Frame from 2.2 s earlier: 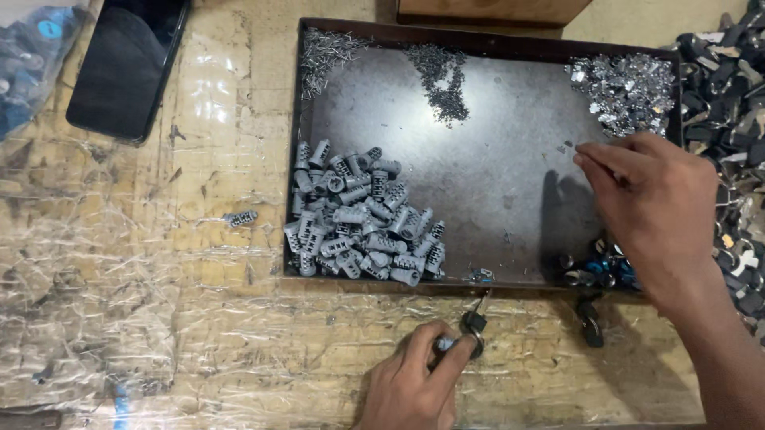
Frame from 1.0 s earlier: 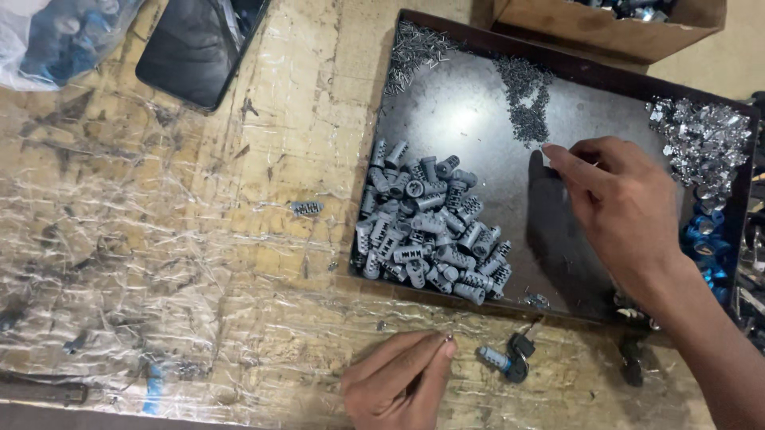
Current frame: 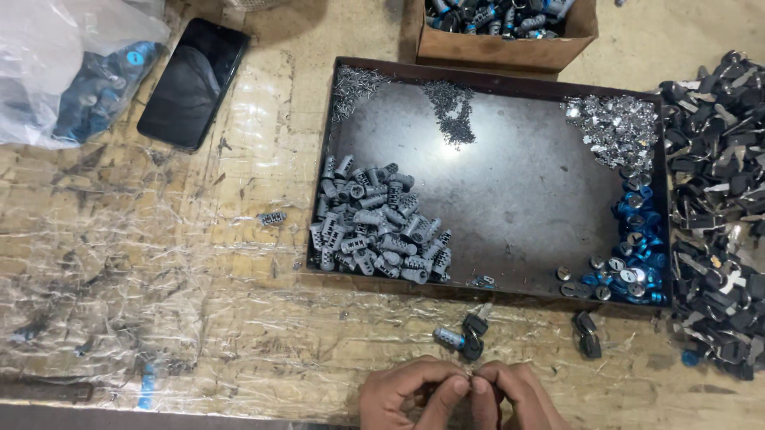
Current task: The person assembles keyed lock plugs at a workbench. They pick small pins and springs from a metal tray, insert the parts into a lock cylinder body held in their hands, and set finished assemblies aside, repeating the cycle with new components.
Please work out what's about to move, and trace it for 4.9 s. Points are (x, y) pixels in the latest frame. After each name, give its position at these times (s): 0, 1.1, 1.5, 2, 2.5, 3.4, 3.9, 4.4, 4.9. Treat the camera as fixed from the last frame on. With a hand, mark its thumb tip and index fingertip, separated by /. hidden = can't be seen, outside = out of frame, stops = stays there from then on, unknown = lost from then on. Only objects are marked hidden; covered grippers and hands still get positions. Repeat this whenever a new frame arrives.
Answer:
tiny silver metal lock part: (470, 377) (479, 382) (485, 389) (476, 372) hidden hidden hidden hidden hidden
left hand: (464, 380)/(462, 379) (468, 383)/(471, 386) (476, 387)/(476, 387) (468, 388)/(456, 388) (451, 351)/(449, 358) (473, 357)/(467, 360) (471, 353)/(464, 361) (477, 358)/(471, 360) (472, 354)/(466, 359)
right hand: (478, 373)/(489, 367) (501, 385)/(481, 374) (506, 388)/(486, 379) (487, 372)/(488, 360) (417, 131)/(411, 120) (405, 127)/(410, 120) (411, 121)/(406, 111) (427, 130)/(417, 110) (429, 117)/(423, 108)

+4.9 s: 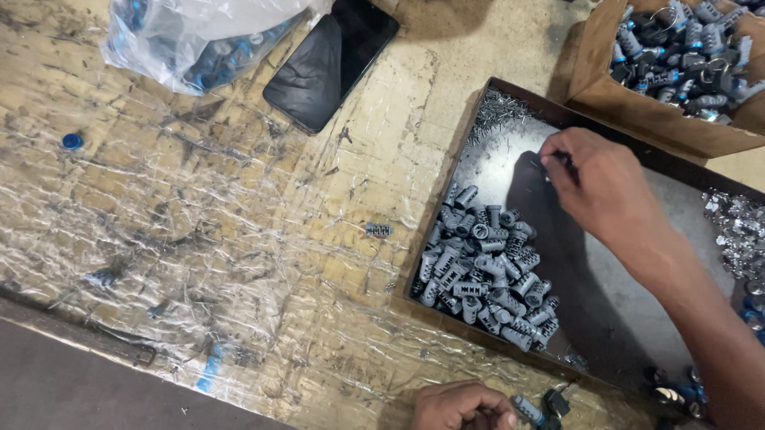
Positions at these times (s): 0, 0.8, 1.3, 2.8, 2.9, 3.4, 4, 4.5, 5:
grey lock cylinder body: hidden hidden hidden (584, 341) outside outside outside outside (498, 429)
blue and silver lock cap: (657, 376) (657, 376) (657, 376) (657, 376) (657, 376) (657, 376) (657, 376) (657, 376) (622, 338)
left hand: (515, 412)/(505, 413) (498, 394)/(494, 398) outside (489, 422)/outside outside outside outside outside/(497, 429) outside/(496, 423)
right hand: (548, 159)/(545, 147) (573, 354)/(578, 348) outside (597, 352)/(606, 325) outside/(583, 418) outside outside outside (624, 368)/(628, 335)

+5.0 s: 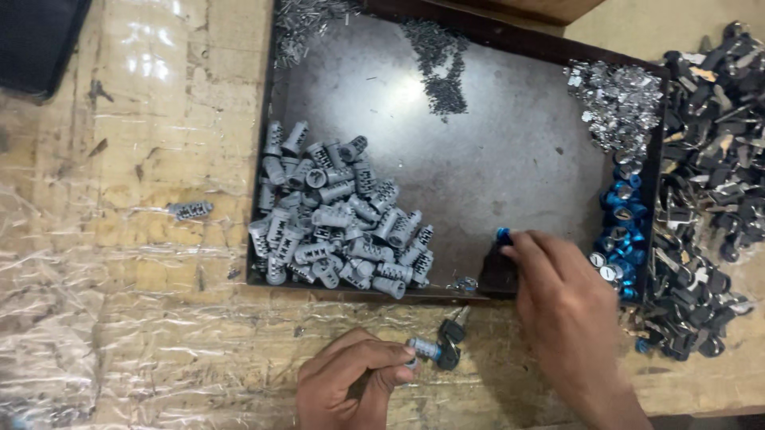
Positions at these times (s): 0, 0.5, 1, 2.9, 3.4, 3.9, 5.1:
assembled lock plug with blue cap and black keys: (439, 349) (439, 349) (439, 349) hidden hidden hidden outside
grey lock cylinder body: (410, 361) (430, 363) (440, 426) hidden hidden hidden hidden
blue and silver lock cap: (504, 236) (486, 312) hidden hidden hidden hidden hidden
left hand: (413, 364)/(407, 355) (424, 366)/(427, 362) outside unknown
right hand: (511, 265)/(509, 232) (480, 325)/(478, 315) (431, 419)/outside outside outside (318, 390)/(305, 376) (640, 13)/(619, 25)

